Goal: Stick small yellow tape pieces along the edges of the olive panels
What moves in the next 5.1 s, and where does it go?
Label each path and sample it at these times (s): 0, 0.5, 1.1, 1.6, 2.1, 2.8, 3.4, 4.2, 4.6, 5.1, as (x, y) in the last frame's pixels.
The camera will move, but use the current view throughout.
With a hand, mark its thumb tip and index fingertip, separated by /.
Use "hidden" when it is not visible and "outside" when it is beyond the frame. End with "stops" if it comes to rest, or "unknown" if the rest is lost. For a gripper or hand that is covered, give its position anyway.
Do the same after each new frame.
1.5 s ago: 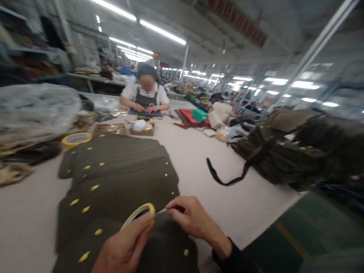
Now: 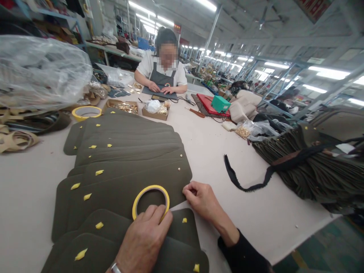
yellow tape roll: (151, 205) (150, 205) (147, 211) (150, 220) (149, 218) (155, 204) (149, 207) (151, 218) (151, 215) (151, 197)
olive fabric panel: (125, 199) (125, 199) (128, 207) (115, 260) stops
olive fabric panel: (125, 182) (125, 182) (125, 182) (125, 182) (125, 182) (125, 182) (131, 200) (125, 243) stops
small yellow tape piece: (184, 191) (185, 192) hidden hidden hidden (188, 261) stops
small yellow tape piece: hidden hidden hidden hidden (173, 222) (188, 194) (188, 194) (181, 241) stops
small yellow tape piece: hidden hidden hidden hidden hidden hidden hidden hidden (171, 220) (185, 199)
left hand: (160, 223)/(169, 221) (159, 223)/(168, 223) (161, 220)/(168, 225) (167, 233)/(173, 204) (165, 227)/(169, 237) (164, 222)/(171, 225) (155, 223)/(166, 224) (169, 233)/(177, 204) (167, 226)/(173, 221) (165, 213)/(170, 215)
right hand: (186, 191)/(183, 195) (190, 194)/(185, 197) (192, 210)/(191, 219) (176, 227)/(168, 226) (180, 227)/(174, 231) (191, 194)/(188, 199) (191, 195)/(188, 198) (179, 225)/(170, 223) (178, 224)/(172, 228) (187, 196)/(185, 200)

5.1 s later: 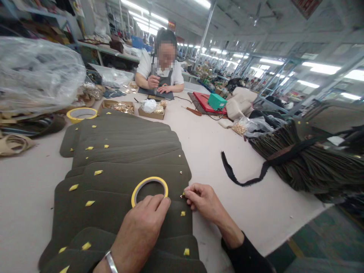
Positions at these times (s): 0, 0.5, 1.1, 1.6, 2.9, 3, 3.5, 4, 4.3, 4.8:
yellow tape roll: (150, 195) (151, 194) (144, 192) (147, 197) (158, 193) (158, 192) (159, 193) (144, 196) (138, 205) (154, 195)
olive fabric panel: (124, 205) (124, 205) (122, 203) (123, 220) (118, 229) stops
olive fabric panel: (125, 178) (125, 178) (125, 178) (125, 178) (125, 178) (125, 178) (125, 178) (125, 178) (118, 211) (124, 208)
small yellow tape piece: (183, 195) (181, 198) (179, 216) (177, 239) stops
left hand: (163, 209)/(169, 210) (164, 210)/(167, 211) (158, 200)/(162, 204) (163, 213)/(172, 205) (166, 209)/(171, 212) (167, 208)/(171, 211) (166, 209)/(171, 212) (153, 207)/(160, 208) (151, 218)/(158, 215) (169, 205)/(174, 182)
right hand: (184, 192)/(183, 196) (183, 195)/(179, 200) (183, 198)/(179, 201) (181, 201)/(176, 202) (183, 182)/(181, 185) (182, 184)/(179, 187) (185, 182)/(183, 180) (180, 184)/(178, 188) (179, 201)/(177, 203) (177, 199)/(171, 197)

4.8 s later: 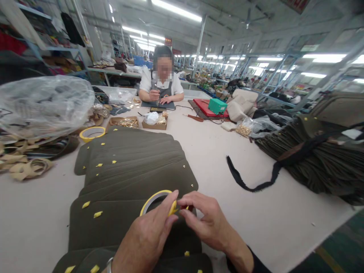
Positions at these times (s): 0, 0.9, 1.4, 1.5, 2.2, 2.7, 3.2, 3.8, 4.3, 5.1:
yellow tape roll: (159, 209) (167, 191) (165, 189) (166, 189) (164, 192) (159, 197) (162, 196) (155, 191) stops
olive fabric panel: (145, 190) (145, 190) (145, 190) (145, 190) (142, 197) (139, 218) (136, 217) stops
small yellow tape piece: hidden (195, 186) (189, 186) (189, 186) (188, 194) (188, 201) hidden hidden (189, 200) (189, 200)
small yellow tape piece: hidden hidden hidden hidden hidden hidden hidden (174, 194) (182, 179) (181, 178)
left hand: (174, 218)/(177, 194) (179, 203)/(183, 206) (174, 202)/(180, 202) (174, 203)/(180, 202) (171, 205)/(177, 208) (173, 207)/(180, 209) (176, 203)/(179, 190) (169, 199)/(171, 207) (168, 201)/(172, 203) (165, 203)/(171, 204)
right hand: (182, 211)/(176, 209) (195, 184)/(195, 188) (193, 186)/(190, 188) (191, 185)/(190, 186) (192, 187)/(189, 191) (191, 197)/(188, 201) (183, 202)/(178, 204) (176, 195)/(175, 198) (183, 179)/(182, 183) (184, 181)/(181, 183)

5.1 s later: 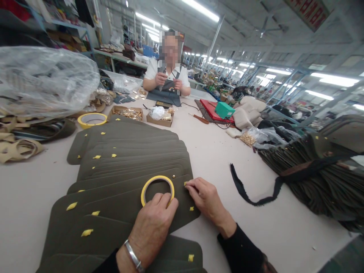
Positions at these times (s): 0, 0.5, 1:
yellow tape roll: (158, 193) (151, 200) (152, 198)
olive fabric panel: (131, 196) (130, 196) (128, 220)
small yellow tape piece: (186, 184) (188, 197) (189, 212)
left hand: (167, 208)/(173, 210) (158, 212)/(169, 214) (171, 209)/(176, 193)
right hand: (190, 187)/(185, 188) (188, 181)/(191, 172) (196, 209)/(191, 198)

